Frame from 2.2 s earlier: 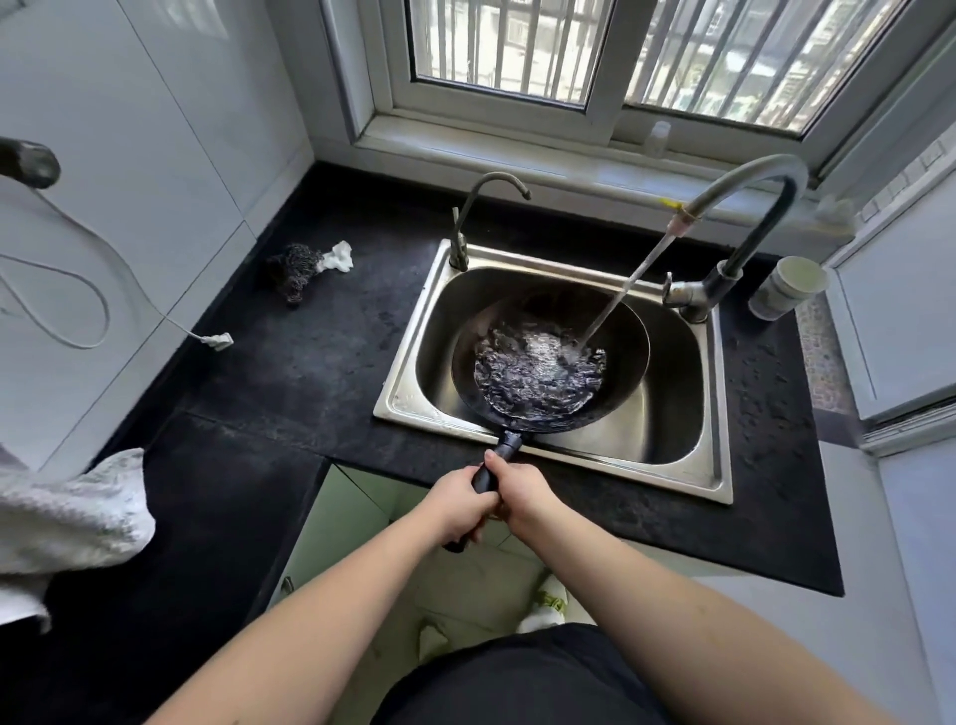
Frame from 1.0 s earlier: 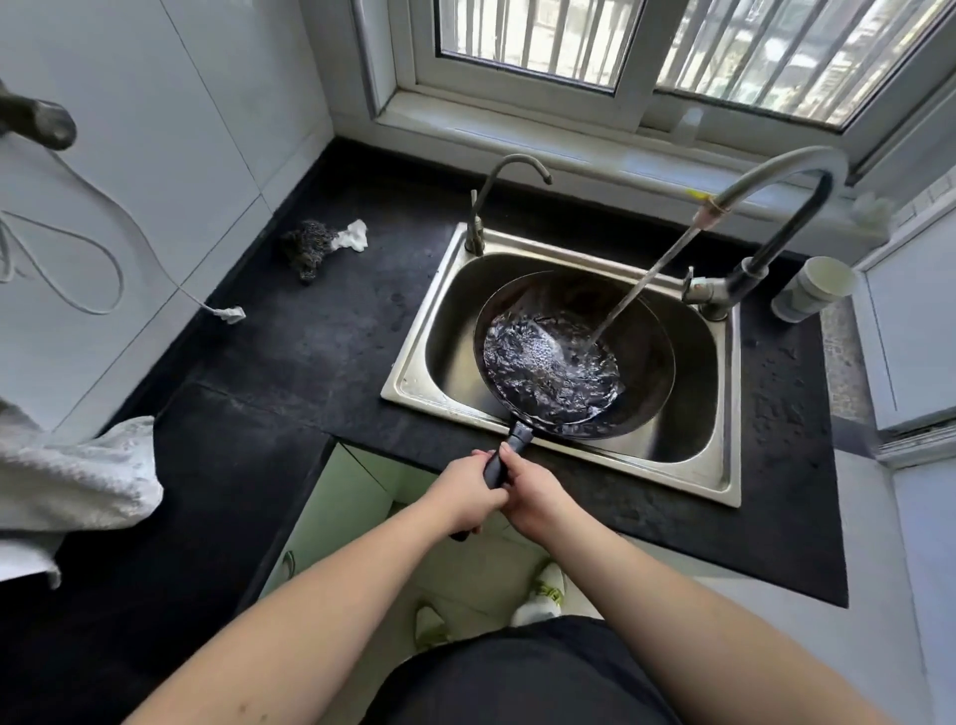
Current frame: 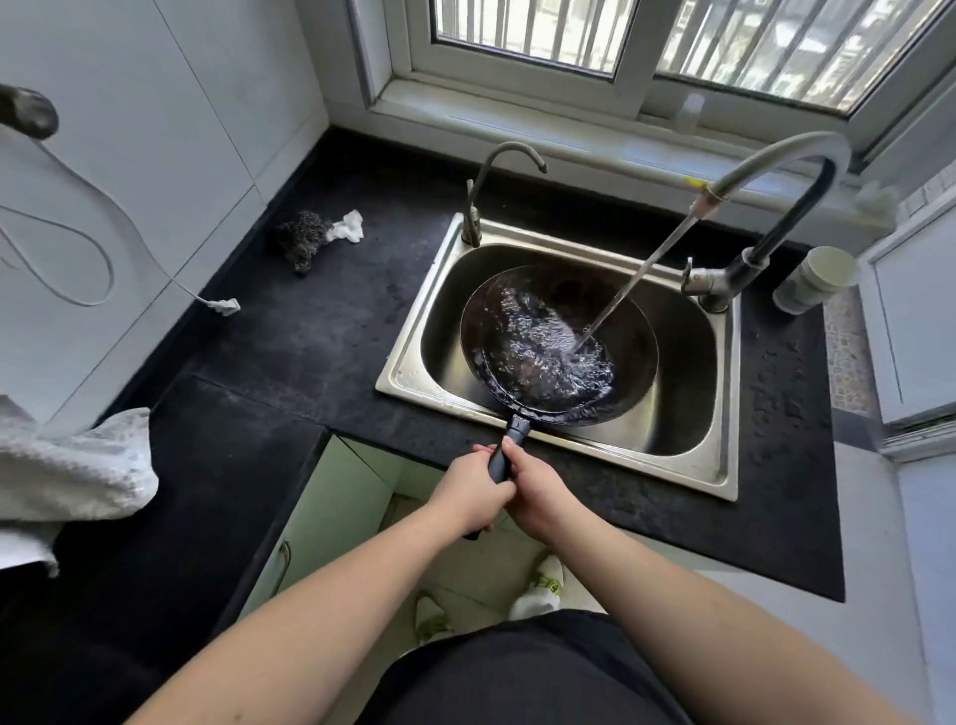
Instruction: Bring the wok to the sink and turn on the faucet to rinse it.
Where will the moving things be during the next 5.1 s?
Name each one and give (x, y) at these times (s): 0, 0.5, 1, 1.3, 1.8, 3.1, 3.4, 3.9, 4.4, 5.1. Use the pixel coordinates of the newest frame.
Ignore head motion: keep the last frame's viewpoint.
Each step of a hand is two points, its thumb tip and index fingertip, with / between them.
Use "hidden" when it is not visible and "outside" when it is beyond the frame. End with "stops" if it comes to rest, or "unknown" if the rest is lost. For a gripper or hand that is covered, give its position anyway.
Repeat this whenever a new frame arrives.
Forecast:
black wok with handle: (559, 344) (564, 342) (562, 344) (568, 342) (566, 351) (573, 343) (569, 341) (559, 334) (571, 313) (603, 317)
left hand: (509, 482)/(506, 476) (512, 490)/(504, 484) (512, 481)/(505, 475) (508, 490)/(498, 482) (507, 476)/(501, 469) (520, 474)/(503, 442) (510, 469)/(500, 450) (499, 458)/(493, 438) (474, 407)/(475, 376) (524, 351)/(528, 352)
right hand: (505, 443)/(478, 452) (498, 448)/(479, 459) (507, 443)/(478, 452) (499, 447)/(476, 457) (504, 439)/(478, 445) (518, 429)/(502, 444) (496, 424)/(495, 448) (491, 426)/(477, 439) (478, 383)/(462, 393) (520, 345)/(501, 339)

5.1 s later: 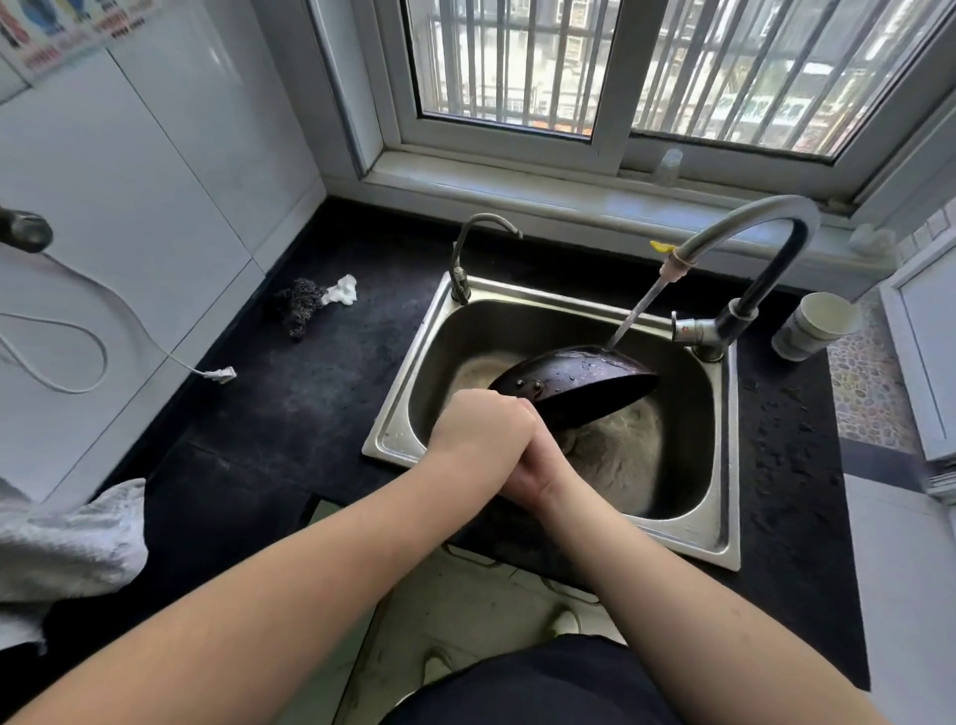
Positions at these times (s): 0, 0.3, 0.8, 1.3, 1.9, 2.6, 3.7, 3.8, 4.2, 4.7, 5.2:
black wok with handle: (574, 386) (592, 377) (610, 366) (616, 357) (633, 365) (694, 374) (606, 396) (599, 397) (583, 419) (577, 436) (567, 460)
left hand: (490, 426)/(497, 424) (526, 375)/(535, 367) (568, 339)/(571, 322) (569, 328)/(570, 314) (603, 370)/(615, 350) (680, 364)/(690, 343) (628, 493)/(650, 449) (619, 494)/(624, 430) (569, 437)/(584, 483) (604, 496)/(602, 506) (601, 551)/(599, 568)
right hand: (494, 413)/(473, 408) (515, 372)/(494, 372) (545, 335)/(518, 334) (550, 324)/(541, 344) (572, 349)/(549, 353) (635, 344)/(610, 338) (586, 435)/(586, 422) (591, 427)/(582, 425) (599, 450)/(581, 462) (586, 504)/(583, 510) (580, 579)/(589, 586)

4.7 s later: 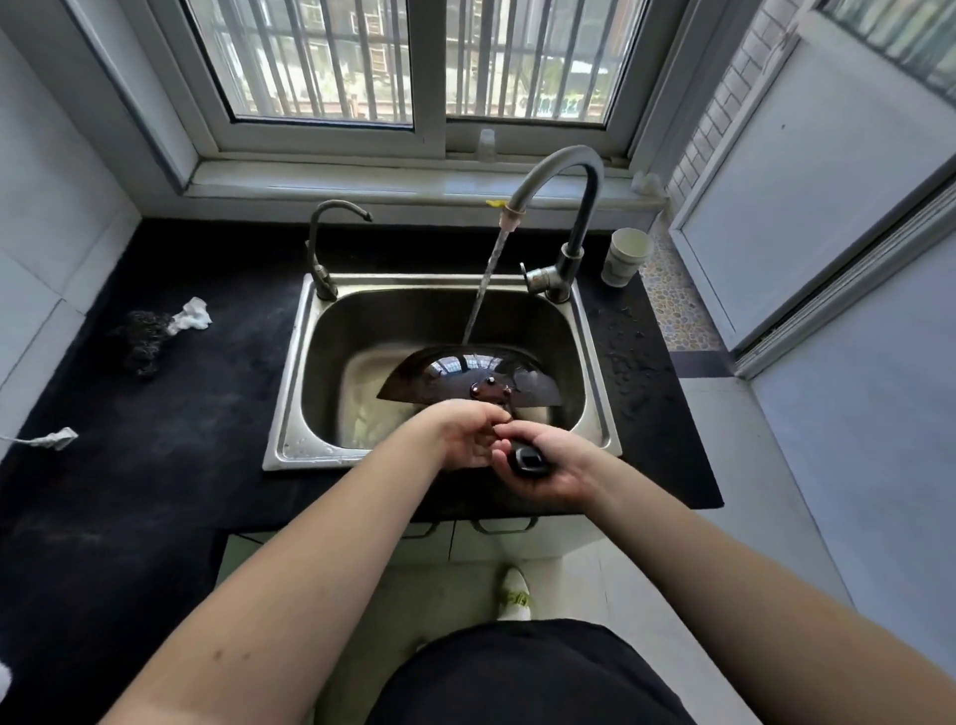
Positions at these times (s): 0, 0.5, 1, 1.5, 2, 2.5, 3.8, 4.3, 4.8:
black wok with handle: (469, 377) (467, 403) (468, 418) (471, 414) (488, 401) (486, 375) (464, 357) (464, 358) (476, 361)
left hand: (506, 424)/(505, 430) (516, 471)/(517, 484) (528, 484)/(525, 506) (527, 496)/(539, 509) (546, 474)/(553, 480) (540, 447)/(544, 457) (520, 449)/(521, 457) (526, 451)/(529, 458) (527, 455)/(534, 461)
right hand: (491, 430)/(490, 435) (504, 497)/(512, 499) (499, 527)/(493, 527) (499, 533)/(507, 529) (534, 532)/(539, 537) (537, 506)/(539, 517) (509, 506)/(514, 517) (516, 505)/(526, 517) (519, 511)/(519, 524)

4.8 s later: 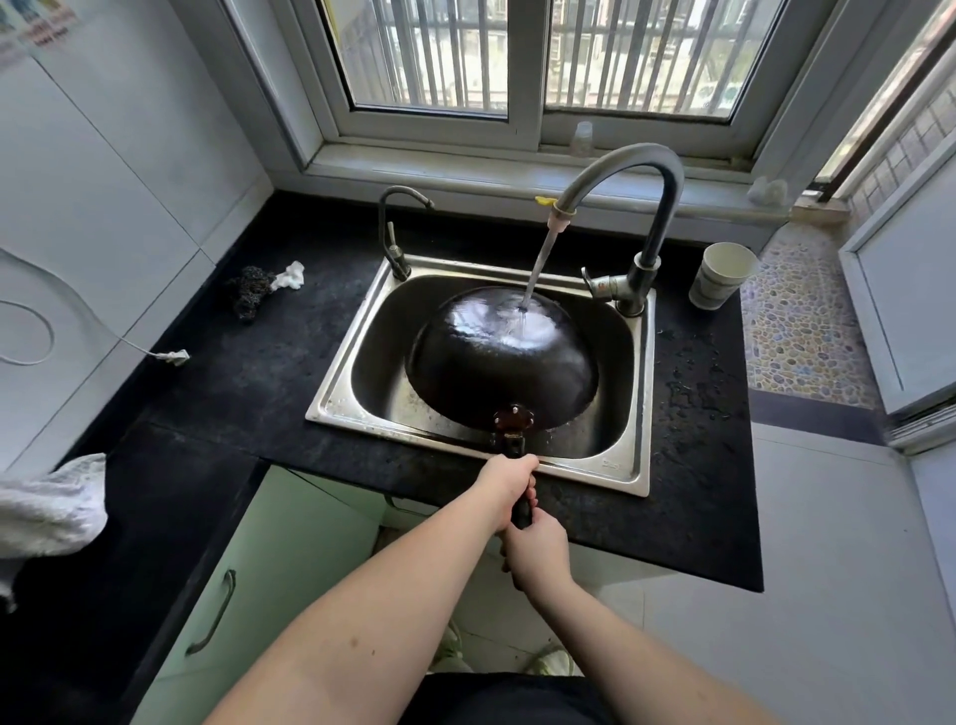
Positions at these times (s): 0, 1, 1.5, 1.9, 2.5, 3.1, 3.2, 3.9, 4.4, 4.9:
black wok with handle: (502, 360) (485, 366) (481, 341) (515, 346) (499, 350) (478, 376) (481, 375) (476, 381) (471, 380) (481, 368)
left hand: (535, 466)/(541, 475) (523, 469)/(524, 483) (518, 444)/(507, 463) unknown
right hand: (505, 519)/(503, 532) (491, 520)/(491, 528) (472, 487)/(481, 477) (485, 453)/(492, 458) (500, 436)/(506, 441) unknown

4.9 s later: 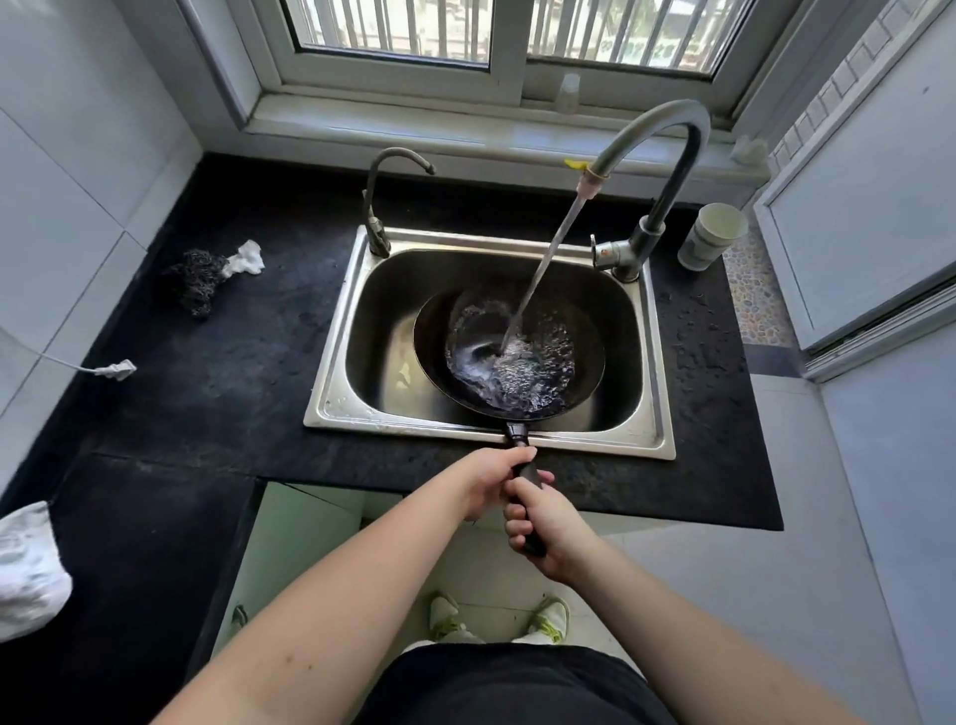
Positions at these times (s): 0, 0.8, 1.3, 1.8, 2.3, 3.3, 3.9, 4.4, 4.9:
black wok with handle: (509, 351) (512, 344) (517, 356) (517, 344) (519, 352) (523, 355) (529, 350) (529, 356) (532, 348)
left hand: (531, 451)/(549, 481) (526, 459)/(546, 493) (539, 452)/(555, 482) (529, 459)/(549, 494) (542, 450)/(559, 485) (541, 453)/(559, 487) (530, 455)/(544, 483) (557, 453)/(582, 492) (543, 464)/(569, 500)
right hand: (505, 490)/(519, 484) (509, 508)/(512, 501) (518, 493)/(535, 485) (512, 509)/(516, 490) (520, 490)/(539, 482) (520, 494)/(536, 484) (509, 498)/(512, 504) (540, 491)/(561, 481) (528, 507)/(530, 496)

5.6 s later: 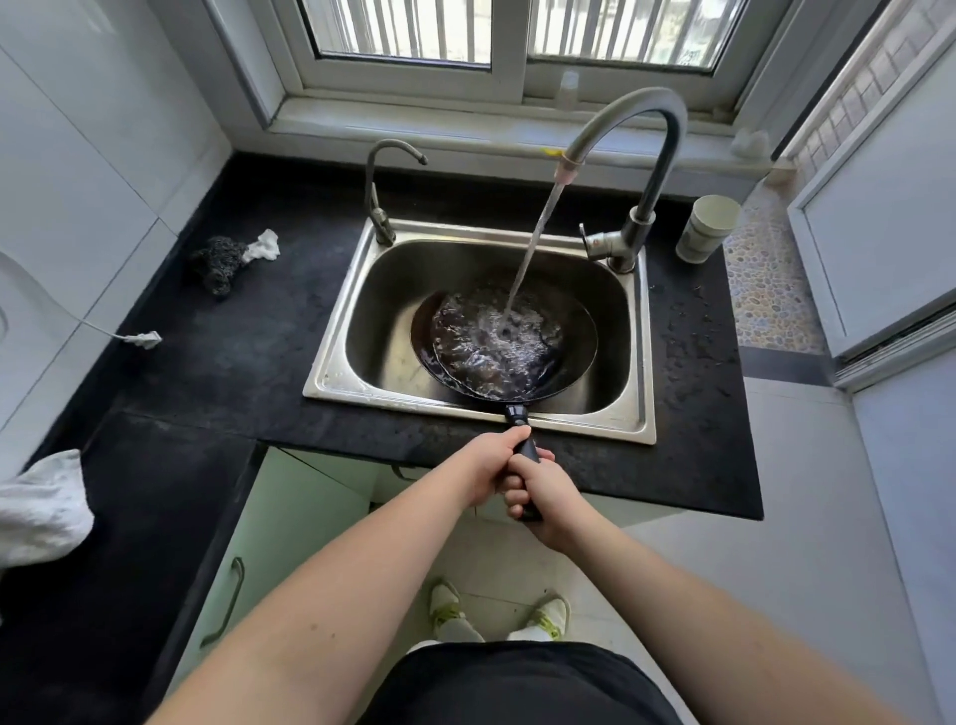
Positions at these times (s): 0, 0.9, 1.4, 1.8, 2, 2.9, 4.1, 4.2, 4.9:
black wok with handle: (503, 339) (505, 342) (474, 313) (448, 291) (439, 282) (459, 343) (496, 330) (498, 330) (506, 331)
left hand: (524, 432)/(544, 462) (535, 408)/(541, 444) (509, 385)/(533, 424) (507, 386)/(508, 427) (504, 381)/(500, 418) (494, 405)/(485, 449) (502, 412)/(505, 423) (499, 412)/(498, 419) (501, 420)/(498, 418)
right hand: (504, 465)/(518, 456) (513, 430)/(523, 431) (503, 430)/(519, 430) unknown

